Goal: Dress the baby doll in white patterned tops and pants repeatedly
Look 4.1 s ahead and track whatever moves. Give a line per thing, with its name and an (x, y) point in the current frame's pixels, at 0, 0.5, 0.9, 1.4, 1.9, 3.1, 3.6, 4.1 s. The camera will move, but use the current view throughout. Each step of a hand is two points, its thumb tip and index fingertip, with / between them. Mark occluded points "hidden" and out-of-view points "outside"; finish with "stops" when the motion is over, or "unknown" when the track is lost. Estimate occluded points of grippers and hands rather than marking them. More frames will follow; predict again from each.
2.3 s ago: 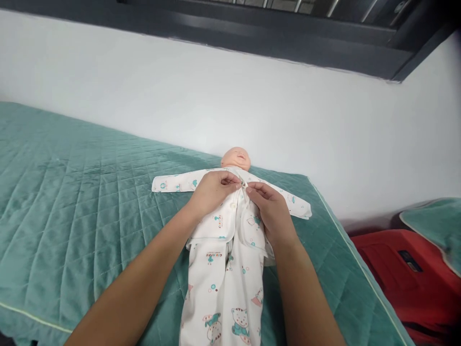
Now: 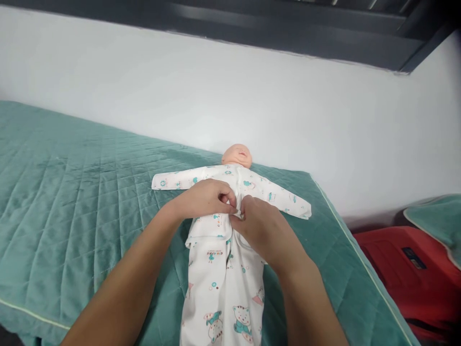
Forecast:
white patterned baby top: (235, 197) (235, 207) stops
left hand: (234, 209)/(232, 210) (241, 204)/(234, 207) (239, 207)/(238, 207) (238, 207)/(237, 206) (238, 206)/(237, 205) (236, 209)/(236, 210) (228, 210)/(234, 213) (226, 209)/(233, 201)
right hand: (240, 214)/(246, 218) (247, 208)/(250, 216) (246, 202)/(249, 211) (244, 203)/(251, 214) (246, 199)/(252, 214) (244, 193)/(244, 204) stops

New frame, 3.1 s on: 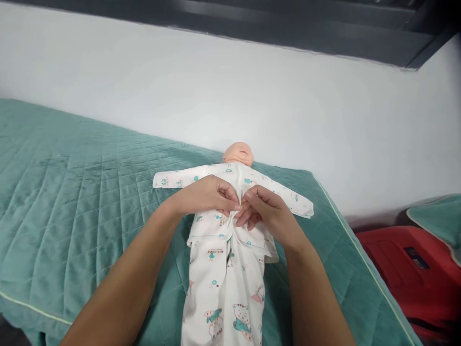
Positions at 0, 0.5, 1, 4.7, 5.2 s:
white patterned baby top: (236, 205) (236, 205) (236, 205) (240, 193) (240, 193)
left hand: (238, 208)/(237, 209) (230, 209)/(236, 211) (227, 208)/(235, 200) unknown
right hand: (246, 192)/(245, 203) (245, 192)/(244, 203) (244, 192)/(244, 203) (285, 214)/(287, 203) unknown

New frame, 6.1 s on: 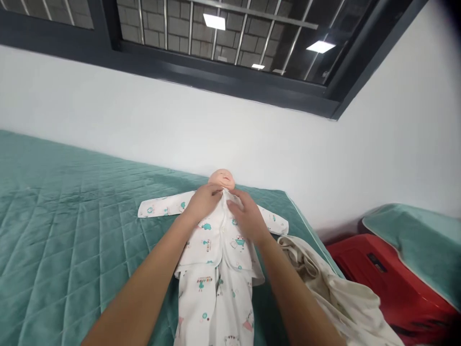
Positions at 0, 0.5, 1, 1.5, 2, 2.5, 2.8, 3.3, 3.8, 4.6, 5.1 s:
left hand: (222, 192)/(230, 191) (223, 192)/(228, 191) (221, 193)/(230, 191) (221, 192)/(231, 192) (220, 193)/(226, 190) (219, 193)/(227, 190) (219, 193)/(230, 192) (218, 194)/(229, 192) (220, 200)/(225, 204) (224, 209)/(225, 209) (226, 213)/(227, 220)
right hand: (230, 200)/(228, 192) (229, 197)/(223, 196) (229, 199)/(223, 195) (231, 200)/(224, 195) (231, 200)/(224, 194) (230, 200)/(229, 196) (230, 201)/(227, 188) (232, 200)/(227, 193) (233, 207)/(230, 207) (226, 209)/(232, 208) (229, 219)/(230, 196)

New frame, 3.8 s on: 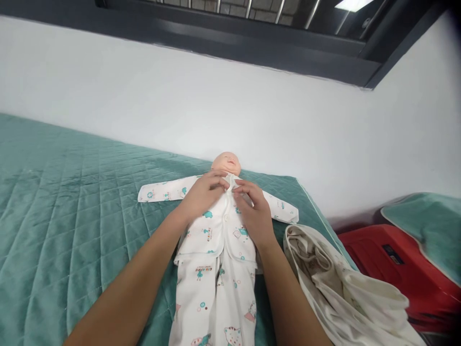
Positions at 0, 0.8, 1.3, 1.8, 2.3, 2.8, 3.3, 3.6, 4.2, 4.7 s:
baby doll: (226, 164) (226, 164) (226, 164) (226, 164) (226, 164) (226, 164) (225, 170) (222, 174) (223, 172) (236, 172)
white patterned baby top: (220, 219) (221, 218) (222, 218) (221, 219) (221, 219) (227, 201) (192, 210) (179, 209) (181, 219) (189, 215)
left hand: (224, 186)/(229, 190) (227, 195)/(229, 195) (230, 199)/(231, 207) (224, 221)/(225, 221) (226, 217)/(226, 219) (184, 190)/(187, 188) (201, 183)/(202, 178) (172, 176)/(174, 181) (180, 180)/(183, 171) (173, 184)/(177, 184)
right hand: (237, 193)/(234, 193) (230, 195)/(237, 194) (232, 206)/(235, 181) (228, 217)/(232, 182) (231, 206)/(225, 190) (283, 192)/(279, 193) (203, 182)/(202, 175) (203, 186)/(200, 175) (191, 187)/(188, 181) (208, 175)/(204, 171)

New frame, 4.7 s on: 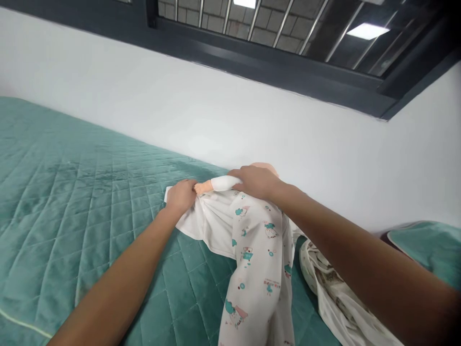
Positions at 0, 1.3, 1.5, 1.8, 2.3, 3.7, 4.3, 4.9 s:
baby doll: (258, 185) (245, 189) (243, 188) (236, 186) (227, 178) (232, 200) stops
white patterned baby top: (207, 219) (271, 233) (269, 233) (265, 233) (262, 225) (267, 224) stops
white patterned baby pants: (259, 264) (259, 264) (259, 264) (259, 264) (259, 264) (237, 275) (247, 318) (245, 322)
left hand: (196, 188)/(199, 188) (276, 219)/(277, 216) (271, 215)/(273, 212) (269, 216)/(269, 213) (264, 200)/(265, 195) (242, 214)/(238, 196) (237, 217)/(237, 217) (215, 229)/(205, 228)
right hand: (233, 185)/(228, 180) (285, 211)/(283, 207) (290, 213)/(285, 210) (288, 213)/(285, 212) (295, 213)/(290, 211) (245, 222)/(249, 196) (241, 222)/(247, 218) (246, 234)/(255, 241)

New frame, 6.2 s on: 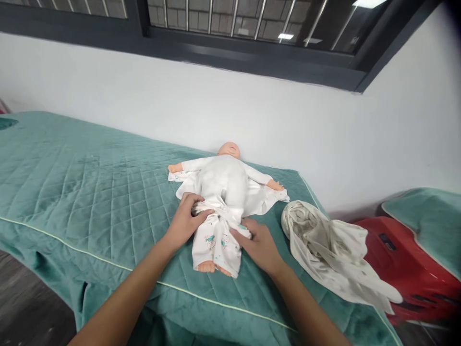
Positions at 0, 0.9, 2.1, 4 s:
baby doll: (224, 178) (224, 178) (224, 178) (177, 164)
white patterned baby pants: (218, 237) (213, 236) (164, 209) (168, 218)
left hand: (209, 209)/(205, 201) (208, 250)/(205, 229) (108, 70)/(110, 105) (146, 148)/(157, 159)
right hand: (233, 224)/(240, 232) (219, 291)/(226, 243) unknown

